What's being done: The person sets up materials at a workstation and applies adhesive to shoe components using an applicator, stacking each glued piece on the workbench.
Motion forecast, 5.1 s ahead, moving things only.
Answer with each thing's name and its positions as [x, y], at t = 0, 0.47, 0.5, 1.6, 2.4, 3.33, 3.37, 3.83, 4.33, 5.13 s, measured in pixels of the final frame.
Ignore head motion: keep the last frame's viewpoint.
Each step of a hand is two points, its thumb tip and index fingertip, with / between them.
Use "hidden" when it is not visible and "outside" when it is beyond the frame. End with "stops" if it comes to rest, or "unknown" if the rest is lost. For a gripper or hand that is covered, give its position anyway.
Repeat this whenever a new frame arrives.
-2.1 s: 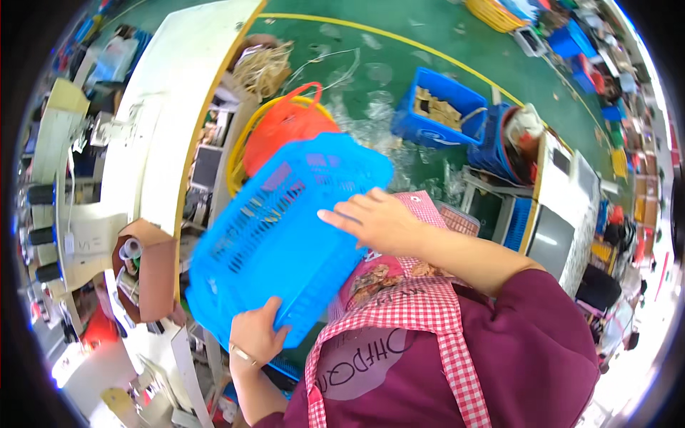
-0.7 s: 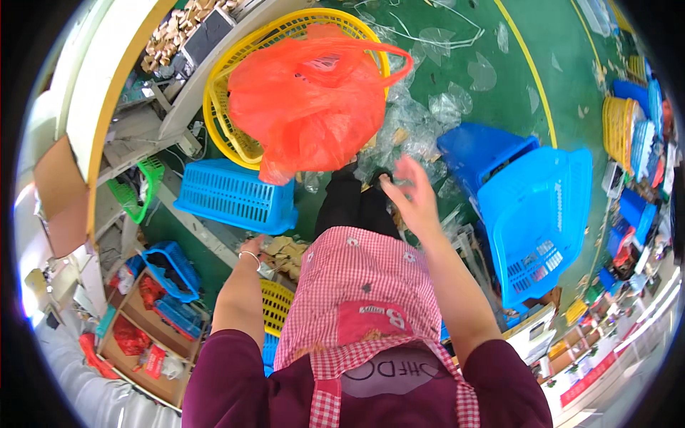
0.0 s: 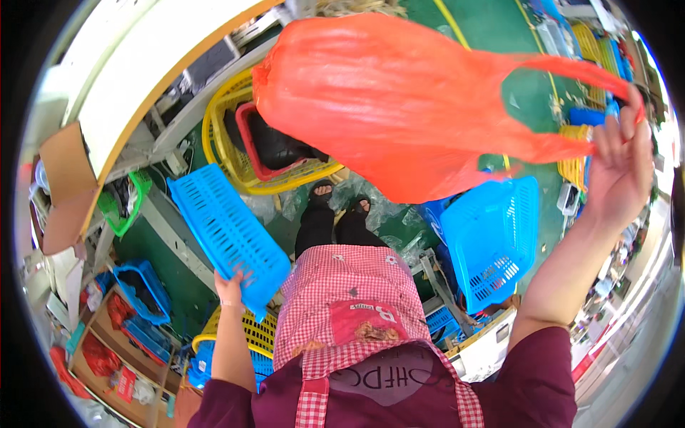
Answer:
blue plastic basket: [490, 242] [490, 242] [490, 242] [490, 242] [506, 272] [506, 299] stops
blue plastic basket: [229, 238] [376, 149] [389, 140] [435, 135] [435, 135] hidden hidden hidden hidden hidden
red plastic bag: [391, 107] [637, 164] [647, 170] [459, 155] [457, 181] hidden hidden hidden hidden hidden
left hand: [242, 271]/[229, 260] [366, 236]/[366, 210] [380, 221]/[382, 198] [277, 213]/[275, 207] [410, 213]/[422, 205] [460, 249]/[458, 246] [462, 263]/[460, 260] [426, 377]/[425, 376] [382, 393]/[387, 396] [387, 397]/[381, 398]

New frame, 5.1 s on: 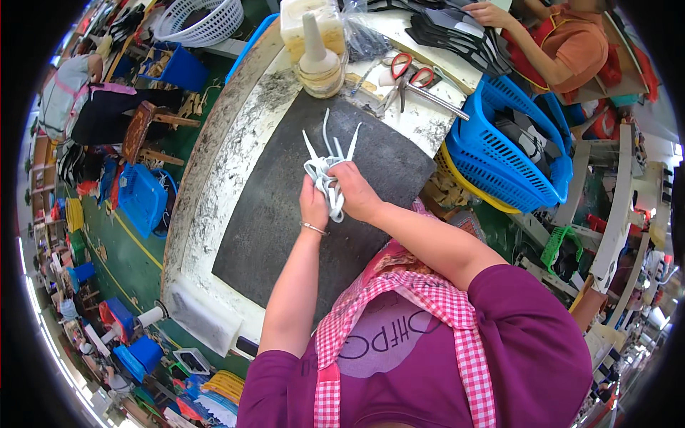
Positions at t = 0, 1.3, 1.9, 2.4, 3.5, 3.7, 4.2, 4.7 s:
bundle of pale strips: [326, 180] [404, 60] [392, 81] stops
stack of grey shoe pieces: outside outside outside outside outside outside [255, 241] [273, 258]
left hand: [320, 184]/[323, 169] [399, 100]/[379, 88] [408, 47]/[400, 44] [383, 2]/[384, 12] outside outside [266, 319]/[242, 285] [262, 307]/[241, 317]
right hand: [334, 190]/[332, 175] [430, 80]/[408, 59] outside outside outside outside [328, 209]/[326, 182] [309, 213]/[309, 202]

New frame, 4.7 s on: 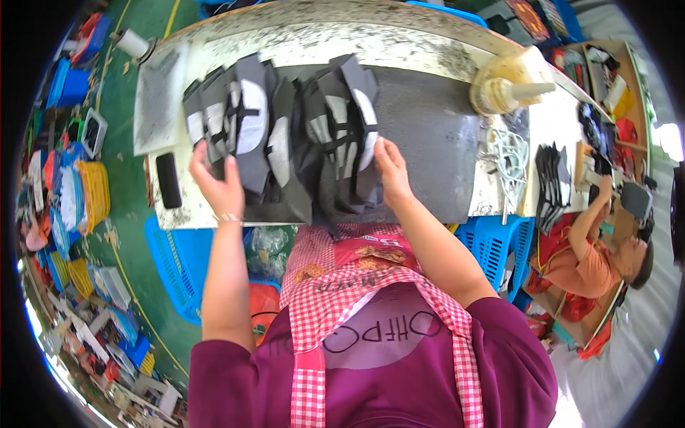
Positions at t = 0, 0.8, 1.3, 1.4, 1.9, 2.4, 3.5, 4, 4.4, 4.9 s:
stack of grey shoe pieces: [284, 134] [299, 133] [309, 131] [302, 133] stops
conical glue pot lid: [507, 94] [515, 84] [556, 73] [554, 79] stops
white glue brush: hidden hidden [501, 95] [501, 95] [501, 95] [497, 96] [471, 117] [463, 191] [466, 138] [504, 101]
grey shoe piece with white patch: hidden hidden [415, 105] [422, 114] [450, 134] [416, 147] [458, 152] [455, 153] [455, 155] [465, 152]
left hand: [232, 159]/[204, 146] [360, 115]/[338, 83] [363, 116]/[353, 102] [371, 119]/[359, 111] [421, 130]/[417, 127] [403, 140]/[379, 138] [432, 129]/[423, 109] [419, 134]/[429, 115] [414, 127]/[431, 116] [356, 127]/[331, 102]
right hand: [374, 144]/[373, 136] [519, 66]/[525, 63] [561, 59]/[590, 68] [527, 81]/[528, 73] [440, 168]/[435, 140] [495, 93]/[501, 92] [468, 120]/[466, 119] [461, 191]/[458, 187] [465, 140]/[463, 136] [501, 102]/[501, 99]

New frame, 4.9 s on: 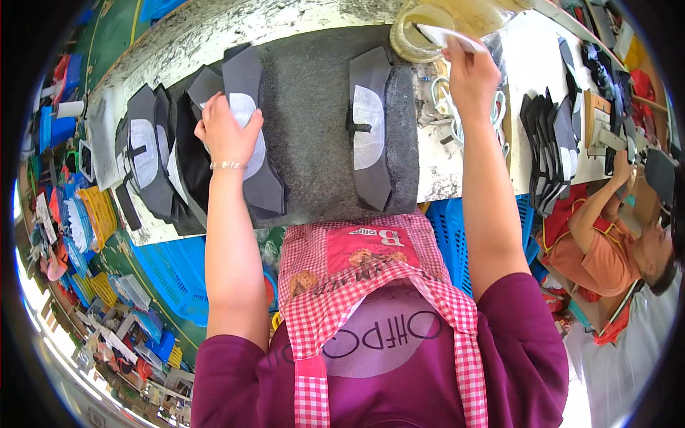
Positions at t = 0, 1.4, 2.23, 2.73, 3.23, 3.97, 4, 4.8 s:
white glue brush: [449, 39] [408, 69] [377, 145] [441, 34] [454, 53] [450, 80] [445, 78] [398, 160]
grey shoe piece with white patch: [248, 131] [360, 129] [368, 131] [368, 131] [368, 131] [368, 131] [368, 131] hidden
grey shoe piece with white patch: hidden [229, 118] [229, 118] [199, 144] [292, 142] [340, 145] [351, 139] [350, 128]
left hand: [259, 118]/[225, 99] [351, 95]/[338, 92] [317, 94]/[305, 81] [186, 137]/[182, 114] [258, 112]/[286, 108] [323, 110]/[317, 104] [340, 108]/[333, 101] [335, 99]/[325, 90]
right hand: [452, 42]/[453, 38] [412, 68]/[412, 66] [390, 138]/[386, 135] [447, 36]/[451, 33] [464, 55]/[462, 58] [458, 80]/[453, 80] [454, 77]/[449, 77] [404, 163]/[401, 158]

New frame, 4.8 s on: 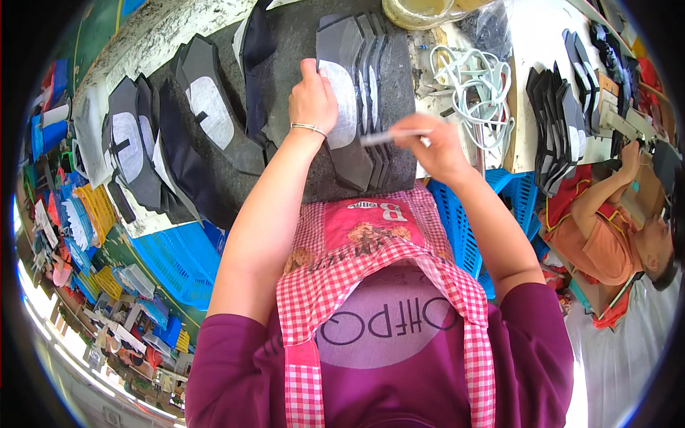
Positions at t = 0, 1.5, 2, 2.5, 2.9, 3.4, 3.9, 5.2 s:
white glue brush: [394, 136] [453, 25] [377, 38] [379, 138] [341, 106] outside [447, 16] [367, 157]
grey shoe piece with white patch: hidden [260, 107] [332, 109] [335, 107] [337, 108] [339, 110] [339, 110] hidden
grey shoe piece with white patch: hidden hidden [206, 114] [206, 114] [206, 114] [211, 115] [238, 131] [324, 112]
left hand: [324, 72]/[313, 64] [249, 76]/[242, 70] [322, 79]/[308, 74] [317, 79]/[308, 71] [317, 85]/[321, 75] [231, 106]/[215, 97] [223, 109]/[245, 96] [312, 83]/[304, 74]
right hand: [401, 139]/[398, 134] [464, 28]/[464, 34] [382, 39]/[385, 34] [383, 146]/[379, 143] [349, 105]/[347, 100] outside/[459, 2] [463, 15]/[460, 20] [377, 153]/[371, 151]

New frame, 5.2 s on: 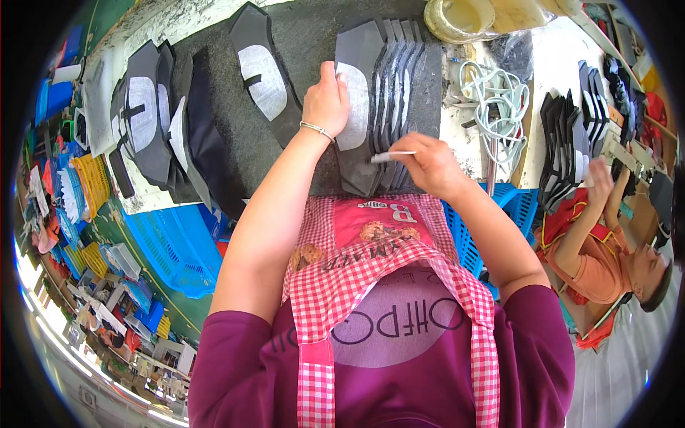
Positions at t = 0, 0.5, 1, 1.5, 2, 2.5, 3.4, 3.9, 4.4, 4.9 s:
white glue brush: [392, 156] [366, 152] [481, 26] [445, 61] [379, 100] [371, 127] [336, 91] [476, 23] [483, 41] [462, 73]
grey shoe piece with white patch: [263, 81] [263, 81] [264, 100] [347, 107] [346, 112] [342, 111] [342, 111] [342, 111] [342, 111] hidden
grey shoe piece with white patch: hidden hidden hidden hidden hidden hidden [253, 120] [239, 112] stops
grey shoe piece with white patch: hidden hidden hidden hidden hidden hidden [155, 113] [203, 121] [213, 116] [326, 114]
left hand: [343, 77]/[335, 67] [323, 70]/[326, 57] [267, 73]/[246, 85] [336, 79]/[332, 73] [330, 79]/[325, 74] [326, 76]/[326, 74] [262, 110]/[233, 101] [205, 138]/[202, 102] [184, 87]/[191, 84] [312, 85]/[312, 78]
right hand: [401, 154]/[396, 151] [379, 149]/[374, 147] [486, 25]/[485, 29] [455, 59]/[450, 58] [390, 101]/[385, 98] [380, 125]/[375, 124] [342, 92]/[341, 89] [478, 23]/[483, 28] [491, 43]/[491, 45] [476, 75]/[472, 75]

